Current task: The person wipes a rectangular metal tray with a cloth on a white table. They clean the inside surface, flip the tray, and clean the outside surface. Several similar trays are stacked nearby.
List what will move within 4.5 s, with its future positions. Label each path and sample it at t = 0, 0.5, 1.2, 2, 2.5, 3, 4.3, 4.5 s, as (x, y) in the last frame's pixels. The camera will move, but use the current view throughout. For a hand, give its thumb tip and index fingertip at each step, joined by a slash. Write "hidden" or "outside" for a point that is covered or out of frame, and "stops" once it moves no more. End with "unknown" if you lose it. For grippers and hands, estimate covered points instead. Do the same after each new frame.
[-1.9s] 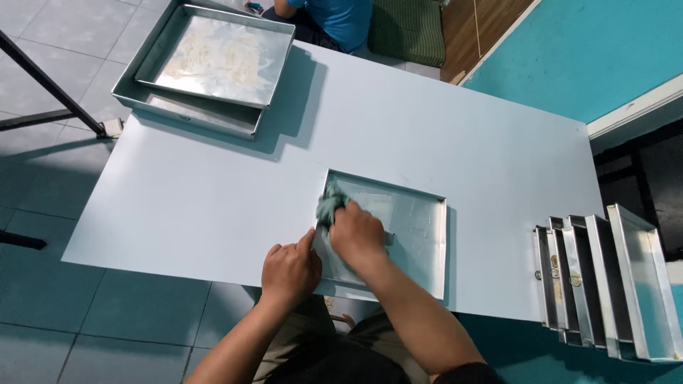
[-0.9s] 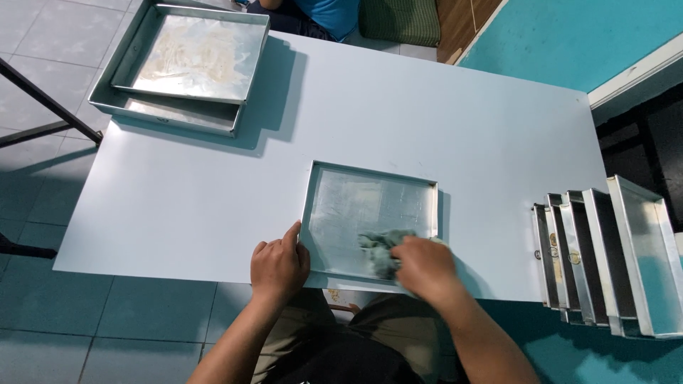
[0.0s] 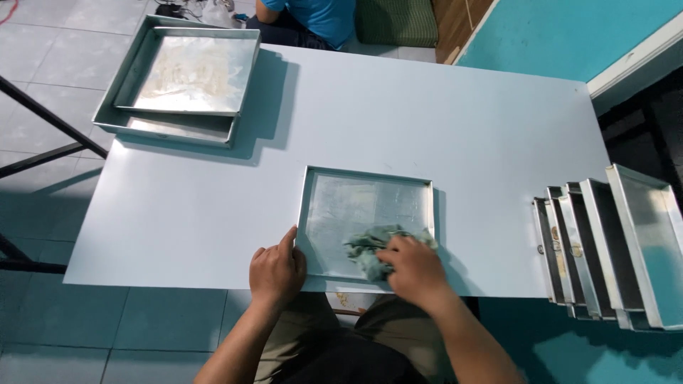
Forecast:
green cloth: (384, 250) (338, 245) (391, 254) (388, 251) (333, 241) (393, 259) (390, 245) (393, 238)
left hand: (295, 251)/(295, 233) (294, 254)/(294, 233) (294, 254)/(293, 230) (293, 254)/(294, 230) (294, 251)/(294, 229) (295, 253)/(295, 230) (335, 265)/(331, 247) (353, 276)/(339, 276)
right hand: (403, 272)/(381, 260) (347, 267)/(324, 256) (404, 274)/(384, 257) (404, 273)/(383, 260) (334, 265)/(313, 255) (411, 278)/(391, 268) (365, 275)/(393, 234) (373, 253)/(385, 236)

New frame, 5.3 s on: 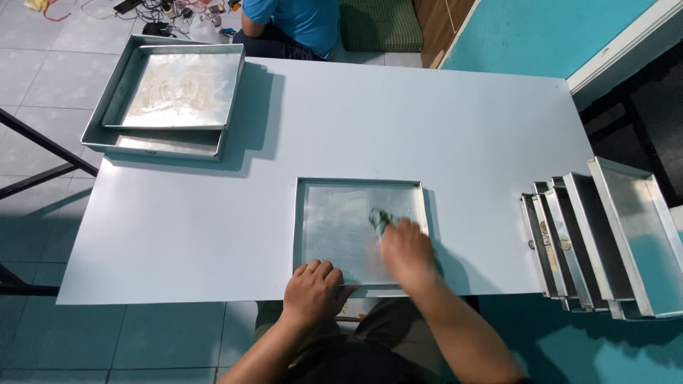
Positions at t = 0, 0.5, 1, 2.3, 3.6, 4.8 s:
green cloth: (397, 233) (417, 211) (409, 252) (394, 250) (384, 262) (333, 247)
right hand: (383, 239)/(392, 238) (409, 212)/(403, 218) (398, 254)/(399, 258) (397, 259)/(385, 251) (368, 270)/(354, 267) (320, 257)/(311, 251)

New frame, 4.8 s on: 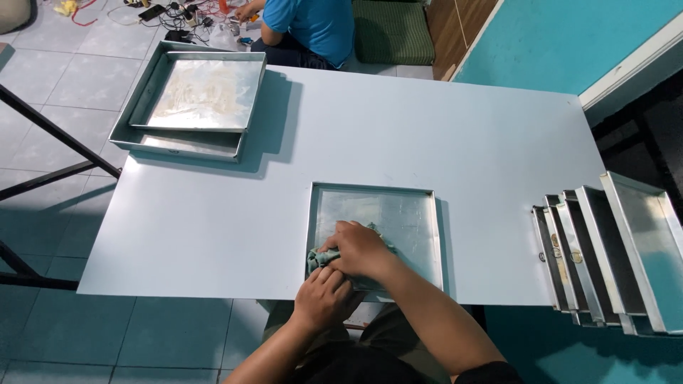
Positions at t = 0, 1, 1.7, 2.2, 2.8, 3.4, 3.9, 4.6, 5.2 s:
green cloth: (344, 252) (392, 269) (396, 258) (379, 252) (392, 264) (405, 266) (387, 256) (391, 259) (398, 261)
right hand: (330, 261)/(321, 254) (383, 267)/(372, 263) (395, 272)/(382, 251) (350, 264)/(333, 258) (374, 272)/(359, 257) (389, 275)/(376, 260) (359, 274)/(340, 267) (357, 271)/(342, 268) (369, 280)/(359, 268)

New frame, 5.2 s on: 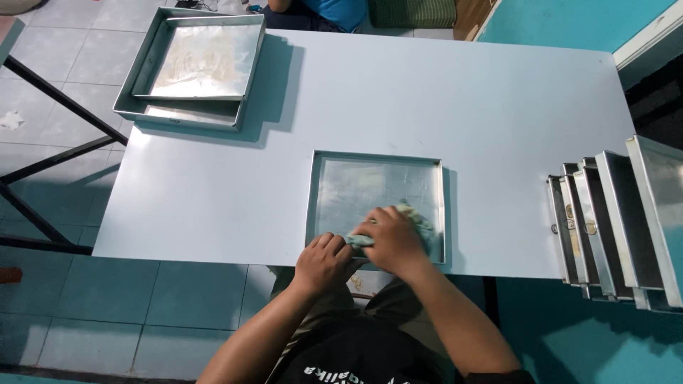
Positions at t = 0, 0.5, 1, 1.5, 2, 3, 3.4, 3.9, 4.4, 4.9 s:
green cloth: (399, 228) (380, 229) (406, 253) (342, 248) (415, 258) (454, 190) (451, 181) (387, 158) (352, 159) (345, 174)
left hand: (351, 257)/(347, 254) (312, 219)/(302, 209) (306, 214)/(307, 194) (305, 212)/(305, 190) (304, 216)/(305, 192) (303, 213)/(305, 189) (304, 214)/(307, 190) (308, 214)/(309, 191) (317, 210)/(302, 200) (367, 276)/(362, 259)
right hand: (370, 247)/(359, 236) (357, 243)/(345, 235) (379, 266)/(364, 260) (298, 259)/(306, 266) (390, 264)/(376, 263) (460, 157)/(457, 161) (445, 152)/(442, 147) (353, 155)/(351, 153) (318, 168)/(314, 167) (310, 204)/(311, 206)

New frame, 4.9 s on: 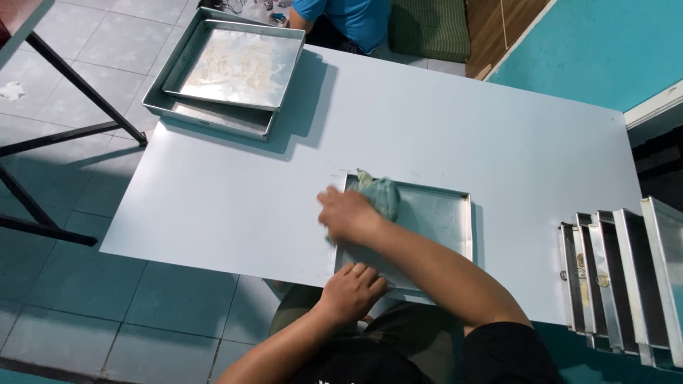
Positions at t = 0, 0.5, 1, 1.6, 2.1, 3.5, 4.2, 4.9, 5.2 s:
green cloth: (369, 198) (401, 237) (420, 257) (426, 227) (436, 214) (408, 250) (390, 218) (393, 200) (378, 227)
left hand: (379, 302)/(377, 285) (376, 285)/(368, 287) (383, 282)/(379, 278) stops
right hand: (332, 224)/(330, 226) (369, 260)/(367, 266) (394, 279)/(390, 262) (415, 232)/(410, 216) (428, 216)/(427, 202) (376, 261)/(380, 264) (357, 218)/(360, 220) (368, 192)/(369, 191) (345, 240)/(356, 244)

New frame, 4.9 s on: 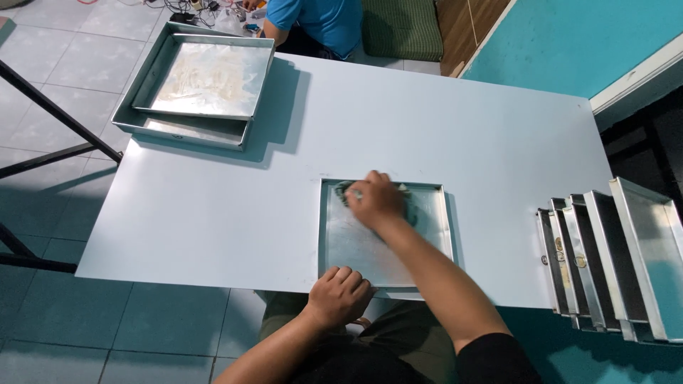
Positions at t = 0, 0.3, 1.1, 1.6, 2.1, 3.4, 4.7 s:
green cloth: (376, 199) (362, 227) (366, 201) (383, 245) (386, 252) (415, 216) (393, 232)
left hand: (376, 285)/(361, 290) (374, 284)/(361, 291) (374, 287)/(362, 291) (361, 281)/(357, 280) (372, 286)/(379, 263) (381, 289)/(368, 288) (388, 289)/(368, 285)
right hand: (350, 193)/(352, 192) (331, 242)/(341, 246) (332, 203)/(339, 209) (350, 282)/(340, 265) (350, 277)/(347, 265) (414, 215)/(422, 199) (391, 244)/(391, 226)

